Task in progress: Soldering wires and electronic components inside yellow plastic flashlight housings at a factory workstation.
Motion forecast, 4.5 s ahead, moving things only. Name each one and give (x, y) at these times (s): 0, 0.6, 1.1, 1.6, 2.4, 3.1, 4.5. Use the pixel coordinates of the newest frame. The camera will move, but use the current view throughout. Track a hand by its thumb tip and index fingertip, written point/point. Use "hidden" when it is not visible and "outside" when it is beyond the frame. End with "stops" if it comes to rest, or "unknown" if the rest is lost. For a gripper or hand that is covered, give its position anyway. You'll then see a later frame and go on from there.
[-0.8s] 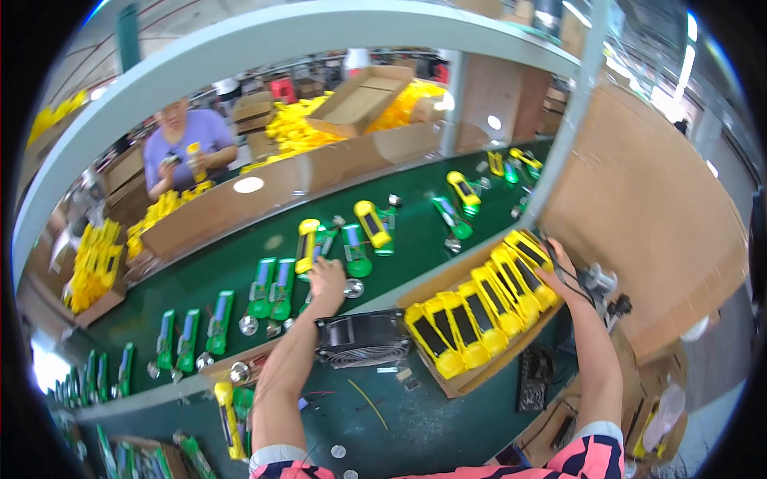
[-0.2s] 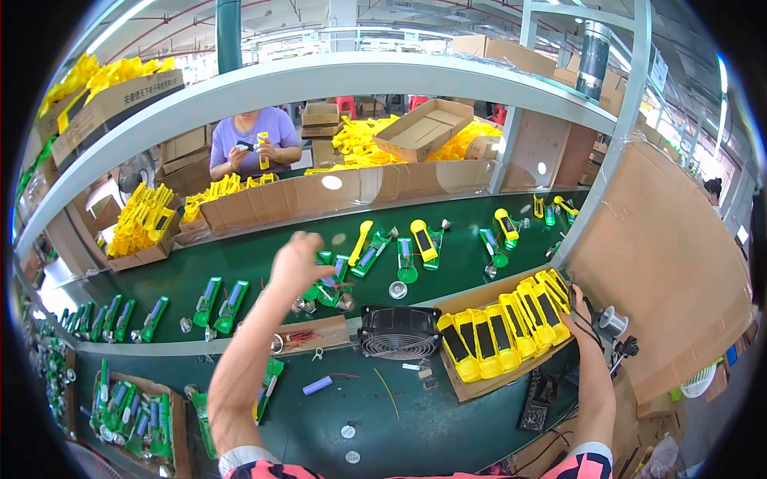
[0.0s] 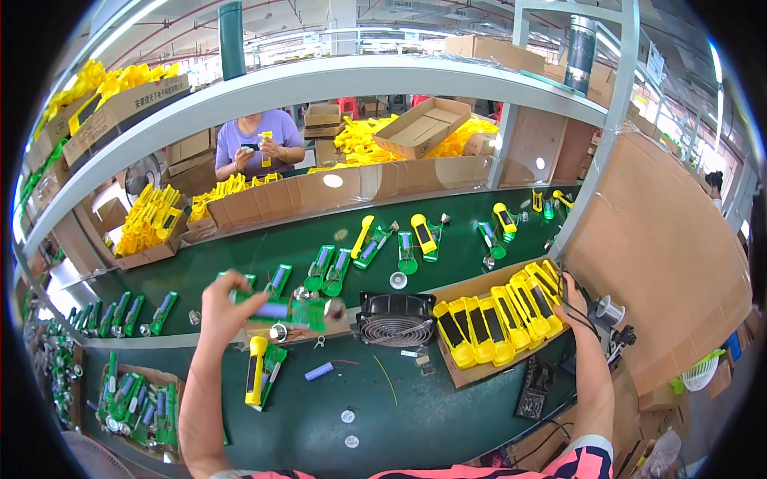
green flashlight housing with battery: (285, 311) (377, 461) (375, 460) (373, 461) (372, 471) (372, 471) (362, 467)
soldering iron: (563, 287) (559, 288) (436, 396) (426, 433) (456, 449) (448, 445) (443, 456)
yellow flashlight housing with solar panel: hidden hidden (407, 412) (395, 430) (401, 451) stops
yellow flashlight housing with solar panel: (545, 281) (534, 279) (421, 398) (422, 390) stops
left hand: (263, 302)/(245, 295) (352, 459)/(338, 449) (399, 464)/(410, 456) (390, 464)/(390, 461) (363, 448)/(365, 449) (363, 447)/(366, 448) outside/(392, 473)
right hand: (554, 306)/(564, 275) (548, 310)/(558, 279) (443, 424)/(435, 408) (434, 442)/(422, 433) (429, 456)/(428, 449) (422, 449)/(419, 446) (432, 471)/(439, 450)

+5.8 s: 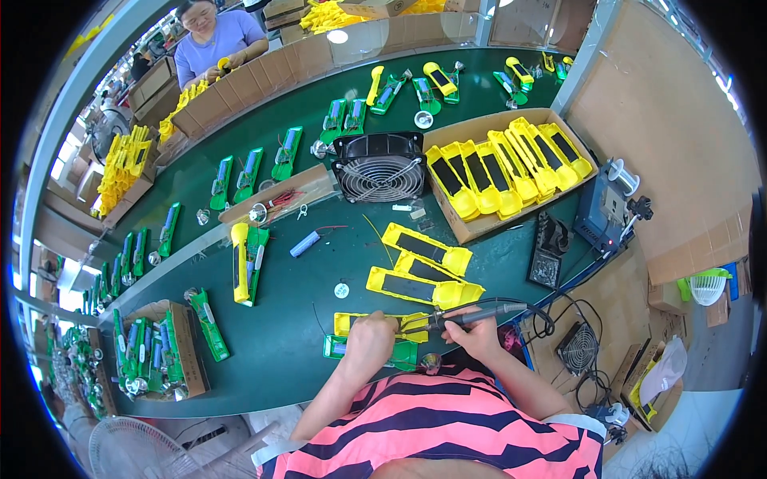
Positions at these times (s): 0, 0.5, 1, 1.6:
soldering iron: (470, 316) (461, 343) (418, 345) (439, 336)
left hand: (389, 330)/(391, 330) (386, 330)/(388, 329) (387, 331)/(386, 327) (390, 346)/(389, 341)
right hand: (444, 325)/(444, 317) (437, 347)/(442, 325) (407, 370)/(412, 330) (421, 353)/(417, 324)

